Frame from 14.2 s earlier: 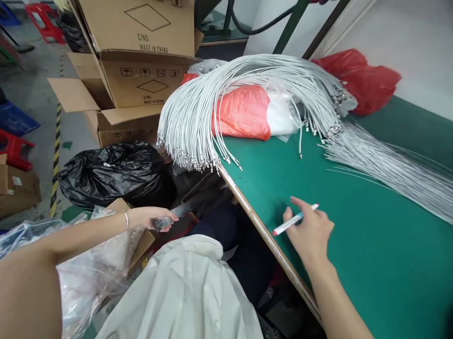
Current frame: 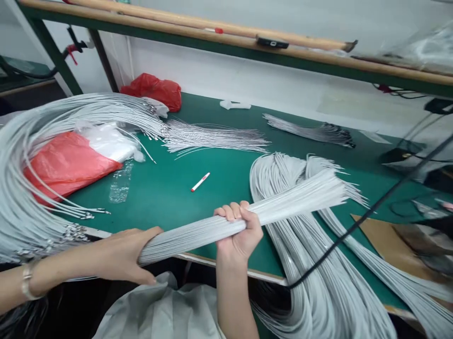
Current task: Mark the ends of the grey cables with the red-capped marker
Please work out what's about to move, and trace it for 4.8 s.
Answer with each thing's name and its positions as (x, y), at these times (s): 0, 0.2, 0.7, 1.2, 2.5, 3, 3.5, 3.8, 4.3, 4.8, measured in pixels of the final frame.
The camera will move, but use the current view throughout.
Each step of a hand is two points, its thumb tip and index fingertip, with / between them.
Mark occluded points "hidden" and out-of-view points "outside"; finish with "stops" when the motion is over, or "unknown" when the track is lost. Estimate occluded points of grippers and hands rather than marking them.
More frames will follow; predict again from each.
white marker with red cap: (200, 182) (200, 182) (200, 182) (200, 182) hidden (287, 189) (293, 323) (285, 329) (280, 318) (260, 269)
large bundle of thin grey cables: (219, 227) (231, 228) (174, 198) (167, 206) (166, 204) (157, 190) stops
small bunch of thin grey cables: hidden hidden hidden hidden hidden hidden hidden hidden (168, 212) (159, 226)
right hand: (242, 211)/(247, 215) (242, 213)/(248, 216) (195, 195)/(197, 195) (158, 207)/(163, 213) unknown

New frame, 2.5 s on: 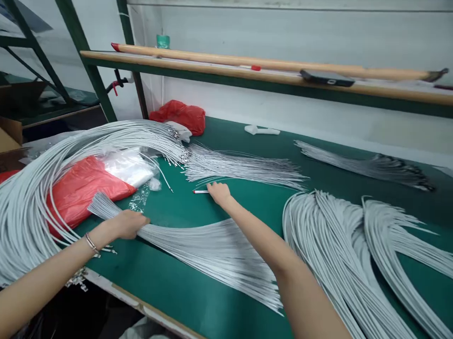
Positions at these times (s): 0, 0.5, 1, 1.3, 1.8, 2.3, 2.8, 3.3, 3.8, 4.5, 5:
white marker with red cap: hidden (347, 253) outside outside outside outside outside outside outside outside outside
large bundle of thin grey cables: (180, 242) (172, 221) stops
small bunch of thin grey cables: hidden hidden hidden hidden (183, 263) (172, 296) (168, 317) (174, 316) (177, 323) (174, 328) (179, 328)
left hand: (133, 229)/(144, 229) (141, 214)/(154, 206) (215, 282)/(211, 263) (218, 278)/(215, 262) (218, 267)/(216, 268) (223, 319)/(208, 323) outside outside outside outside outside

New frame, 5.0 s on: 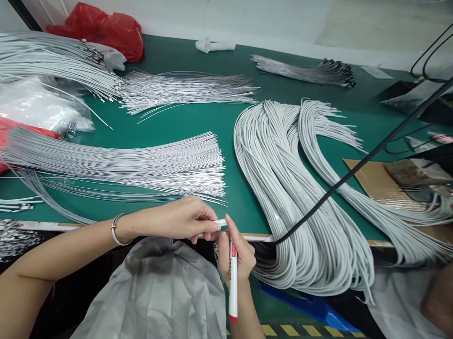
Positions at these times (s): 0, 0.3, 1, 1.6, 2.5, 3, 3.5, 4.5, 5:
white marker with red cap: (234, 280) (267, 273) (262, 255) (262, 256) (268, 257) hidden hidden (281, 248) (276, 289)
small bunch of thin grey cables: (113, 226) (119, 228) (137, 226) (137, 225) (131, 228) (148, 226) (198, 193) (140, 124) (140, 124)
left hand: (222, 229)/(212, 243) (219, 228)/(206, 241) (215, 229)/(205, 237) (218, 229)/(207, 237) (214, 228)/(205, 239) (277, 264)/(279, 276) (123, 188)/(135, 198) (153, 147)/(151, 146) (158, 162)/(156, 165)
right hand: (223, 235)/(226, 213) (256, 240)/(248, 212) (233, 222)/(226, 235) (233, 224)/(230, 238) (246, 230)/(238, 236) (232, 225)/(230, 232) unknown

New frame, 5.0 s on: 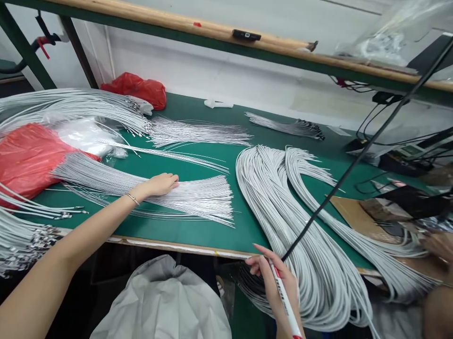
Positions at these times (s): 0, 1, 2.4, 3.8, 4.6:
white marker with red cap: (285, 299) (273, 285) (259, 267) (259, 275) (256, 276)
small bunch of thin grey cables: hidden hidden (149, 226) (143, 233) (148, 229)
left hand: (179, 184)/(175, 187) (191, 223)/(185, 224) (222, 231)/(210, 243) (228, 244)/(221, 257) (233, 239)/(226, 254)
right hand: (259, 255)/(253, 247) (253, 249)/(248, 239) (242, 233)/(241, 222) (231, 236)/(233, 258) (235, 245)/(235, 232)

